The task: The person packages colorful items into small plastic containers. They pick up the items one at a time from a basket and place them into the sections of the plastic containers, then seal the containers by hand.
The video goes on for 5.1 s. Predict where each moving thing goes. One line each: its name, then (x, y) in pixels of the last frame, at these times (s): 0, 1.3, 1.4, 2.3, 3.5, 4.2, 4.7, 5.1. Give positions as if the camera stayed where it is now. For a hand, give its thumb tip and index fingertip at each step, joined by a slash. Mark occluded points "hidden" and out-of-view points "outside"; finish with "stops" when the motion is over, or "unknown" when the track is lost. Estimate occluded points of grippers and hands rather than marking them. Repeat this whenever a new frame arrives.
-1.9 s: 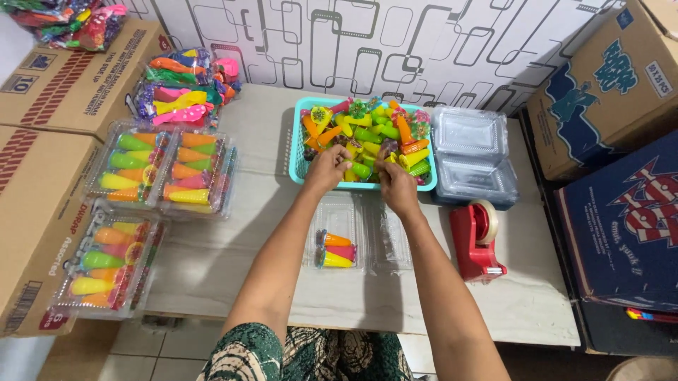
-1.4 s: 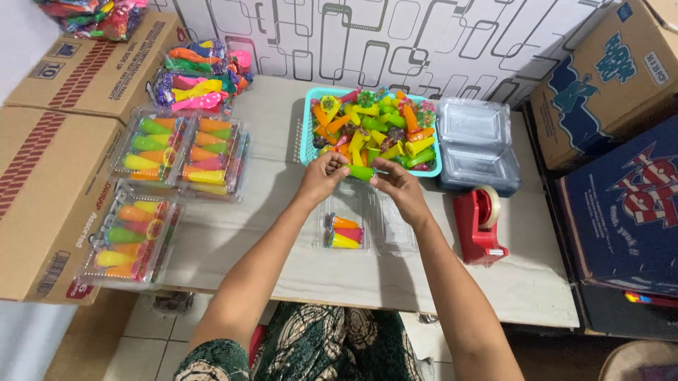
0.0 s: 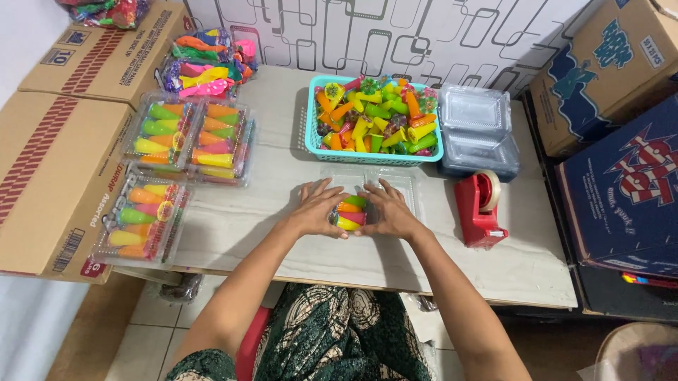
orange jelly cone: hidden hidden hidden (345, 136) (357, 187) (352, 193) stops
left hand: (349, 238)/(349, 197) (339, 182)/(345, 176) (335, 164)/(343, 159) (346, 136)/(344, 143) (348, 194)/(354, 184) (338, 195)/(348, 193) (354, 237)/(350, 185) (344, 240)/(348, 190)
right hand: (357, 235)/(357, 195) (369, 184)/(367, 174) (378, 166)/(372, 161) (379, 147)/(372, 145) (364, 191)/(360, 180) (363, 196)/(359, 196) (355, 238)/(356, 188) (355, 239)/(354, 192)

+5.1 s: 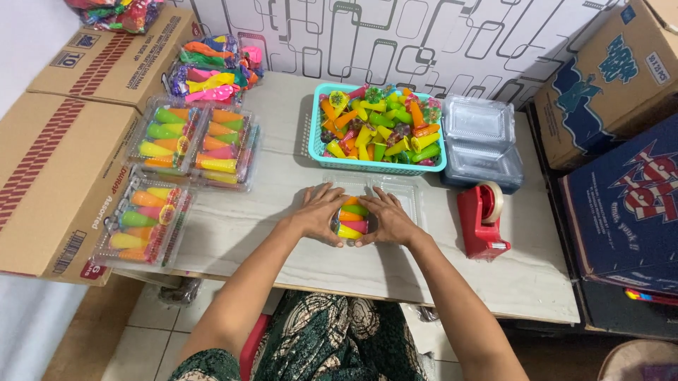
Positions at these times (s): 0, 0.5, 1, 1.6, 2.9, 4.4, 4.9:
yellow jelly cone: hidden hidden hidden hidden (397, 146) (395, 145) (368, 175)
left hand: (345, 249)/(350, 198) (352, 250)/(352, 198) (354, 222)/(354, 197) (347, 216)/(352, 198) (379, 165)/(388, 155) (397, 157)/(394, 147) (373, 178)/(366, 180)
right hand: (355, 248)/(356, 200) (354, 246)/(356, 199) (355, 219)/(355, 201) (358, 213)/(352, 202) (423, 166)/(420, 156) (415, 161)/(418, 147) (365, 191)/(372, 173)

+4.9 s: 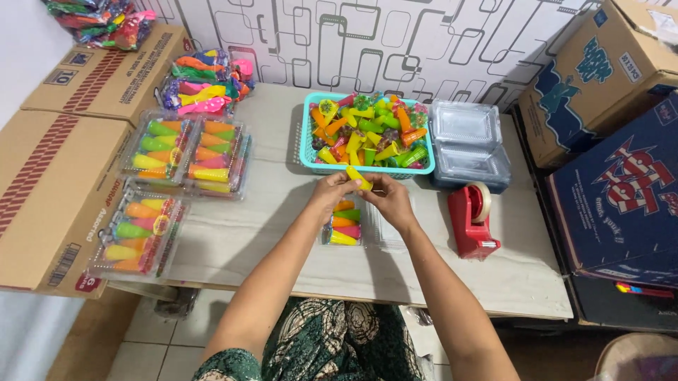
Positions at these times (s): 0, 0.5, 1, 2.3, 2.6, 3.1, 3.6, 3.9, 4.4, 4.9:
yellow jelly cone: (358, 179) (346, 191) (346, 199) stops
green jelly cone: hidden hidden hidden hidden hidden hidden hidden (367, 148) (360, 173) (343, 188)
left hand: (363, 182)/(356, 184) (332, 207)/(335, 202) (332, 208)/(335, 201) (336, 186)/(345, 178) (352, 158)/(358, 147) (372, 154)/(376, 140) (371, 161)/(367, 154) (371, 153)/(366, 149) (353, 171)/(343, 168) (335, 189)/(339, 177)
right hand: (356, 195)/(362, 177) (353, 198)/(351, 187) (354, 204)/(351, 197) (359, 189)/(357, 185) (389, 159)/(385, 148) (384, 158)/(391, 136) (386, 159)/(393, 138) (387, 155)/(390, 138) (362, 181)/(363, 169) (356, 201)/(354, 185)

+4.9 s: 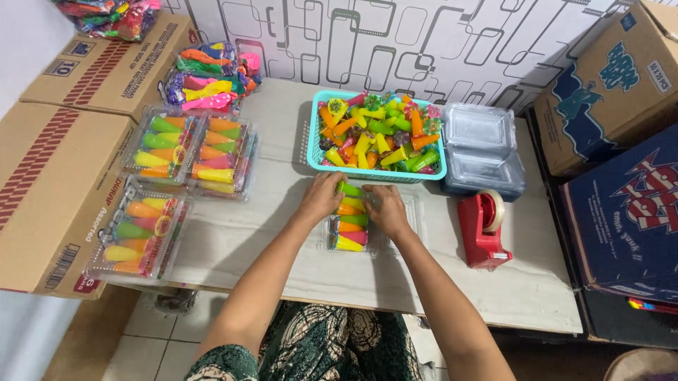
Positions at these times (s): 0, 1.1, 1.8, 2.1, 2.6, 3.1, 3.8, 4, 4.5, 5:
left hand: (342, 192)/(347, 179) (344, 205)/(345, 188) (336, 212)/(336, 193) (343, 218)/(341, 197) (385, 219)/(385, 194) (476, 261)/(481, 242) (481, 264)/(483, 247) stops
right hand: (364, 205)/(362, 188) (357, 206)/(357, 190) (371, 221)/(372, 203) (367, 226)/(368, 208) (420, 231)/(421, 219) (506, 257)/(511, 243) (499, 251)/(509, 232) (502, 250)/(511, 233) (509, 262)/(519, 246) (506, 262)/(518, 261)

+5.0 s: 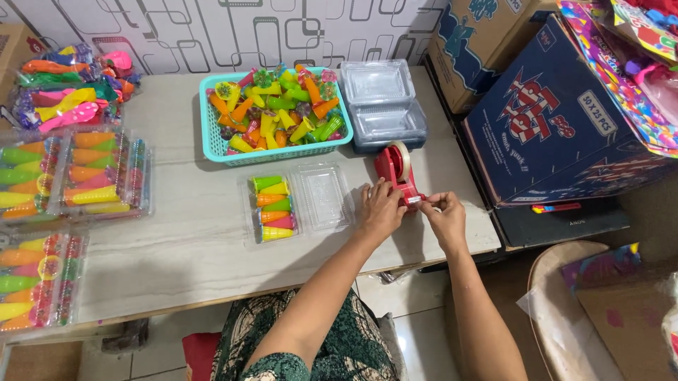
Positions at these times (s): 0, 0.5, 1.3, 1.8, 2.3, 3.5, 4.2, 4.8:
clear plastic clamshell container: (297, 203) (297, 203) (297, 203) (297, 204) (300, 210) (293, 214) (295, 217) (292, 228)
strip of clear tape: (426, 201) (425, 205) (378, 217) (367, 212) (366, 221) (341, 190) (336, 192) (341, 197)
left hand: (404, 209)/(401, 197) (405, 208)/(402, 196) (289, 185)/(288, 173) (248, 211)/(244, 193) (245, 212)/(233, 197) (254, 212)/(247, 199) (252, 208)/(254, 202) (245, 208)/(254, 206)
right hand: (420, 204)/(430, 199) (420, 205)/(429, 204) (369, 216)/(377, 207) (360, 214)/(372, 201) (357, 221)/(374, 207) (336, 188)/(348, 177) (348, 179)/(346, 175) (331, 189)/(351, 178)

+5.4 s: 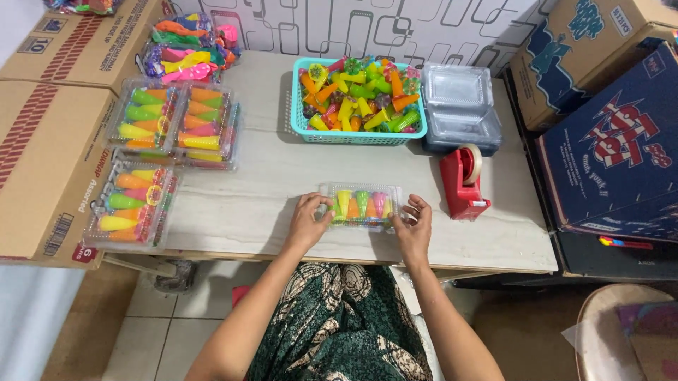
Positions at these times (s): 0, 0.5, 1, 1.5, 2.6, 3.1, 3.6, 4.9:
clear plastic clamshell container: (361, 205) (361, 206) (361, 183) (360, 167) stops
strip of clear tape: (404, 214) (405, 220) (407, 194) (406, 175) (348, 189) (350, 190) (370, 199) (343, 196)
left hand: (333, 215)/(333, 205) (328, 221)/(317, 210) (330, 197)/(320, 188) (332, 186)/(323, 178) (337, 191)/(328, 184) stops
right hand: (388, 215)/(412, 197) (387, 221)/(413, 207) (391, 193)/(415, 181) (391, 175)/(414, 161) (347, 194)/(355, 184) (344, 193)/(358, 187) (360, 197)/(368, 193) (346, 192)/(362, 193)

